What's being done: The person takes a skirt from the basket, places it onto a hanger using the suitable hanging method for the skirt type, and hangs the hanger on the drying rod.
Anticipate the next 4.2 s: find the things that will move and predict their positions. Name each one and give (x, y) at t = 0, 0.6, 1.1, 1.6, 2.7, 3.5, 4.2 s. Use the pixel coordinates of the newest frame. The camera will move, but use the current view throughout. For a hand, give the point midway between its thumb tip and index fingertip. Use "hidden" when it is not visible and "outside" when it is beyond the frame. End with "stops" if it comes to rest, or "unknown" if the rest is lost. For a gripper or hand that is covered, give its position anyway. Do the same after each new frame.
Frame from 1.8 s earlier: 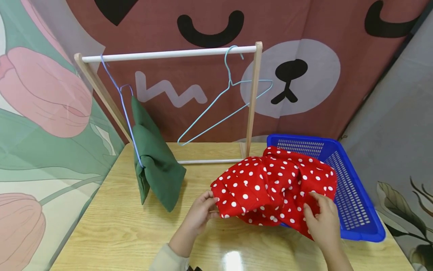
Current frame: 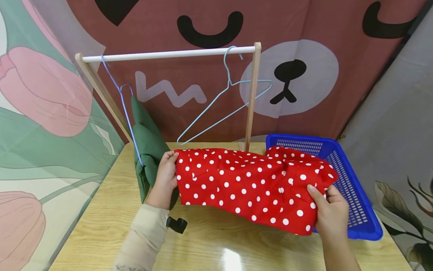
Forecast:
red polka-dot skirt: (260, 187) (256, 193) (252, 198) (250, 200) (231, 193) (232, 194) (229, 190)
left hand: (179, 154) (182, 172) (185, 187) (187, 189) (173, 157) (181, 180) (237, 219)

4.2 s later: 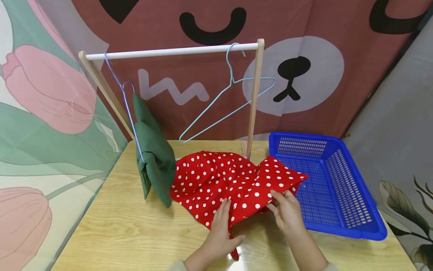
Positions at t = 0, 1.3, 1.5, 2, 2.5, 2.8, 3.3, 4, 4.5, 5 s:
red polka-dot skirt: (231, 188) (217, 189) (216, 191) (211, 196) (211, 196) (211, 196) (211, 200) (212, 202) (213, 202) (215, 206)
left hand: (239, 217) (198, 210) (191, 206) (190, 218) (196, 216) (182, 184) (168, 165) (175, 175) (183, 173) (185, 170)
right hand: (275, 188) (282, 176) (277, 180) (263, 208) (252, 187) (241, 180) (256, 187) (245, 196) (245, 196) unknown

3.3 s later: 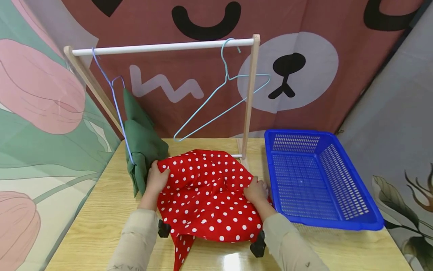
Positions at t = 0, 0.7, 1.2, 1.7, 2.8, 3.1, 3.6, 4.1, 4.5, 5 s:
red polka-dot skirt: (207, 199) (208, 201) (209, 201) (212, 205) (217, 209) (218, 209) (221, 212) (224, 213) stops
left hand: (163, 165) (170, 174) (178, 173) (180, 169) (186, 171) (186, 174) (191, 180) (196, 185) (195, 185) (189, 186)
right hand: (252, 185) (241, 194) (241, 194) unknown

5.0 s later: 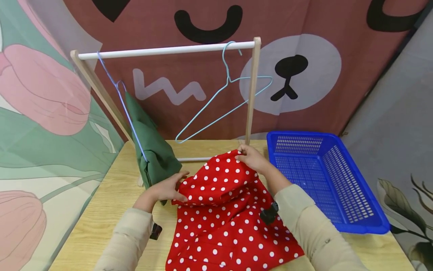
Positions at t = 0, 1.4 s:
red polka-dot skirt: (227, 215) (226, 198)
left hand: (191, 187) (183, 146)
right hand: (239, 156) (266, 124)

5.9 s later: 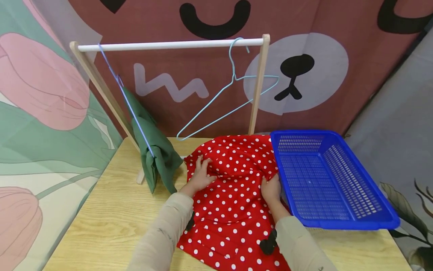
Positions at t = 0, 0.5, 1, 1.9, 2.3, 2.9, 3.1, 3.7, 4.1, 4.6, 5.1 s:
red polka-dot skirt: (231, 202) (234, 203) (236, 202) (237, 203) (237, 203) (237, 201) (236, 201) (237, 200) (237, 199) (238, 197) (238, 195)
light blue wire hanger: (230, 96) (230, 96) (230, 96) (233, 104) (234, 106) (230, 95) (226, 89) (212, 121) (200, 151) (186, 170) (182, 176)
left hand: (215, 168) (206, 165) (180, 136) (207, 134) (212, 136) (210, 132) (205, 137) (193, 171) (186, 198) (181, 212) (178, 216)
right hand: (272, 176) (249, 196) (225, 222) (206, 239) (208, 235) (209, 219) (211, 218) (213, 216) (213, 215) (216, 213) (217, 216)

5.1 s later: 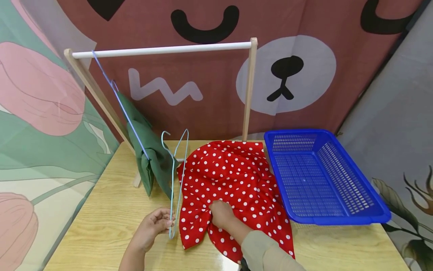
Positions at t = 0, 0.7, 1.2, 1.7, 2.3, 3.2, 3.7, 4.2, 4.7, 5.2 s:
red polka-dot skirt: (234, 196) (234, 193) (236, 189) stops
light blue wire hanger: (177, 179) (174, 182) (176, 185) (175, 185) (171, 180) (172, 183) (184, 187) (189, 188) (192, 187) (196, 190)
left hand: (174, 220) (173, 221) (175, 222) (176, 221) (174, 219) (174, 220) (181, 222) (188, 222) (193, 222) (198, 224)
right hand: (213, 217) (217, 206) (225, 198) (230, 191) (234, 185) (238, 182) (239, 178) (233, 175) (228, 179) (221, 188)

